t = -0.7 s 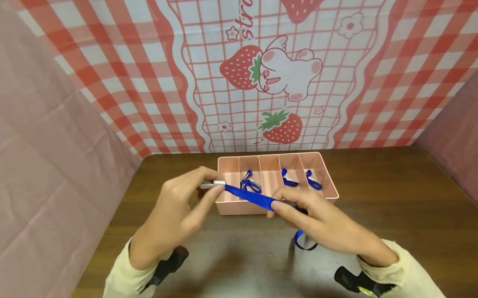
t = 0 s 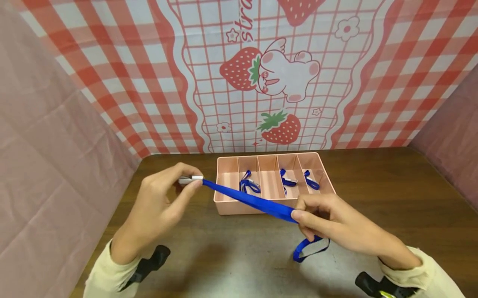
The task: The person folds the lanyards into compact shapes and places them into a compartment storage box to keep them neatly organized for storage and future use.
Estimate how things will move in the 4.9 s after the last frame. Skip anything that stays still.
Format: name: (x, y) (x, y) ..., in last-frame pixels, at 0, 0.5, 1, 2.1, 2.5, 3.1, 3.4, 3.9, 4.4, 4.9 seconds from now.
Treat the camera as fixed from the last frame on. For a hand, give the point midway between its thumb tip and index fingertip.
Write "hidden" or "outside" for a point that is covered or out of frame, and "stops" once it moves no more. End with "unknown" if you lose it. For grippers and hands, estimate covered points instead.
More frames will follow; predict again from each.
blue lanyard with white clip: (275, 209) (269, 208) (264, 209) (262, 208) (262, 209) (259, 215) (273, 221) (282, 230) (274, 228) (262, 202)
left hand: (206, 179) (188, 183) (172, 187) (166, 198) (160, 203) (178, 197) (204, 203) (238, 212) (258, 203) (255, 192)
right hand: (303, 220) (318, 225) (337, 229) (375, 217) (385, 212) (366, 227) (366, 230) (309, 224) (260, 214) (267, 210)

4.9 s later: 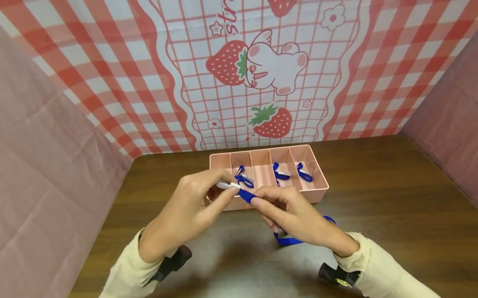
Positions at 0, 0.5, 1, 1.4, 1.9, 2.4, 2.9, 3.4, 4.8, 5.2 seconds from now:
blue lanyard with white clip: (251, 198) (252, 197) (254, 196) (250, 203) (241, 202) (239, 199) (244, 206) (246, 208) (251, 220) (260, 215)
left hand: (243, 188) (221, 178) (213, 181) (202, 191) (176, 191) (162, 193) (164, 199) (158, 201) (161, 203) (172, 197)
right hand: (257, 205) (264, 208) (273, 205) (279, 214) (294, 214) (315, 205) (337, 215) (352, 216) (358, 214) (366, 215)

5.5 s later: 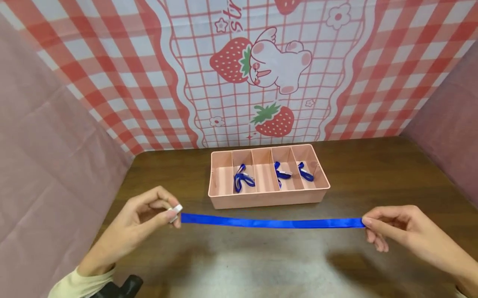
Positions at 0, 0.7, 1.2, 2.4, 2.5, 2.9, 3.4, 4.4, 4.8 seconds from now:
blue lanyard with white clip: (267, 223) (257, 237) (259, 233) (257, 226) (256, 216) (260, 209) (260, 210) (266, 211) (265, 210)
left hand: (182, 211) (230, 213) (270, 205) (281, 219) (279, 218) (280, 210) (277, 214) (275, 217) (268, 215)
right hand: (370, 225) (324, 229) (287, 216) (286, 213) (284, 213) (284, 213) (279, 213) (290, 214) (288, 214)

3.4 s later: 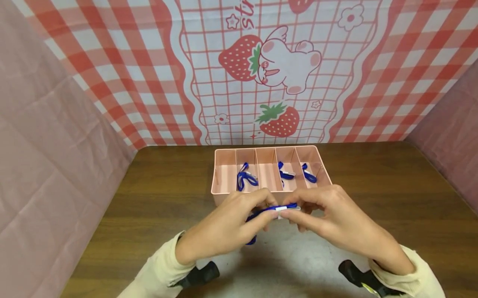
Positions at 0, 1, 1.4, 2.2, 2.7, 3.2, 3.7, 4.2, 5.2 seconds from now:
blue lanyard with white clip: (267, 210) (273, 211) (272, 210) (272, 220) (268, 223) (264, 220) (267, 216) (265, 225) (270, 251)
left hand: (284, 214) (282, 218) (275, 216) (259, 226) (244, 231) (232, 226) (225, 223) (221, 231) (234, 272)
right hand: (286, 213) (298, 216) (296, 215) (307, 223) (312, 225) (318, 224) (325, 222) (328, 226) (316, 240)

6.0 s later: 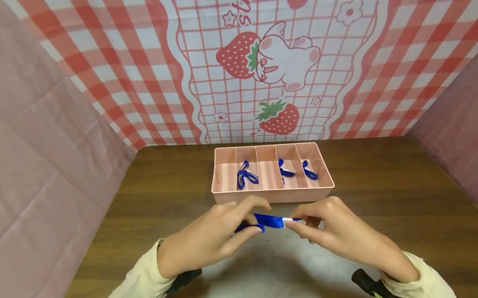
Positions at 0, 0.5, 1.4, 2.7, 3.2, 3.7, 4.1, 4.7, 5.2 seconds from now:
blue lanyard with white clip: (270, 222) (269, 211) (271, 208) (281, 205) (278, 211) (279, 234) (271, 244) (278, 215) (276, 210)
left hand: (270, 220) (279, 210) (276, 207) (263, 203) (272, 218) (266, 254) (264, 268) (282, 213) (277, 209)
right hand: (295, 227) (282, 218) (279, 212) (299, 210) (303, 210) (299, 230) (287, 238) (283, 214) (282, 211)

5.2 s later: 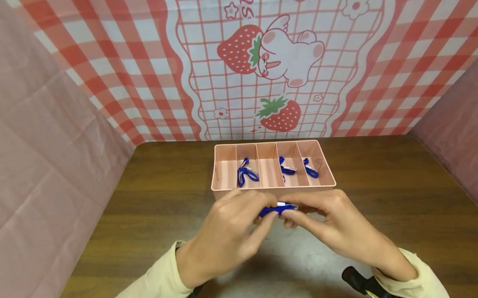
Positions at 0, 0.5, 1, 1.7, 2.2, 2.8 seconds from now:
blue lanyard with white clip: (278, 209) (278, 211) (283, 207) (282, 216) (258, 189) (223, 167)
left hand: (280, 208) (278, 213) (282, 210) (274, 214) (247, 200) (237, 200)
right hand: (285, 210) (291, 214) (291, 211) (290, 223) (268, 192) (233, 165)

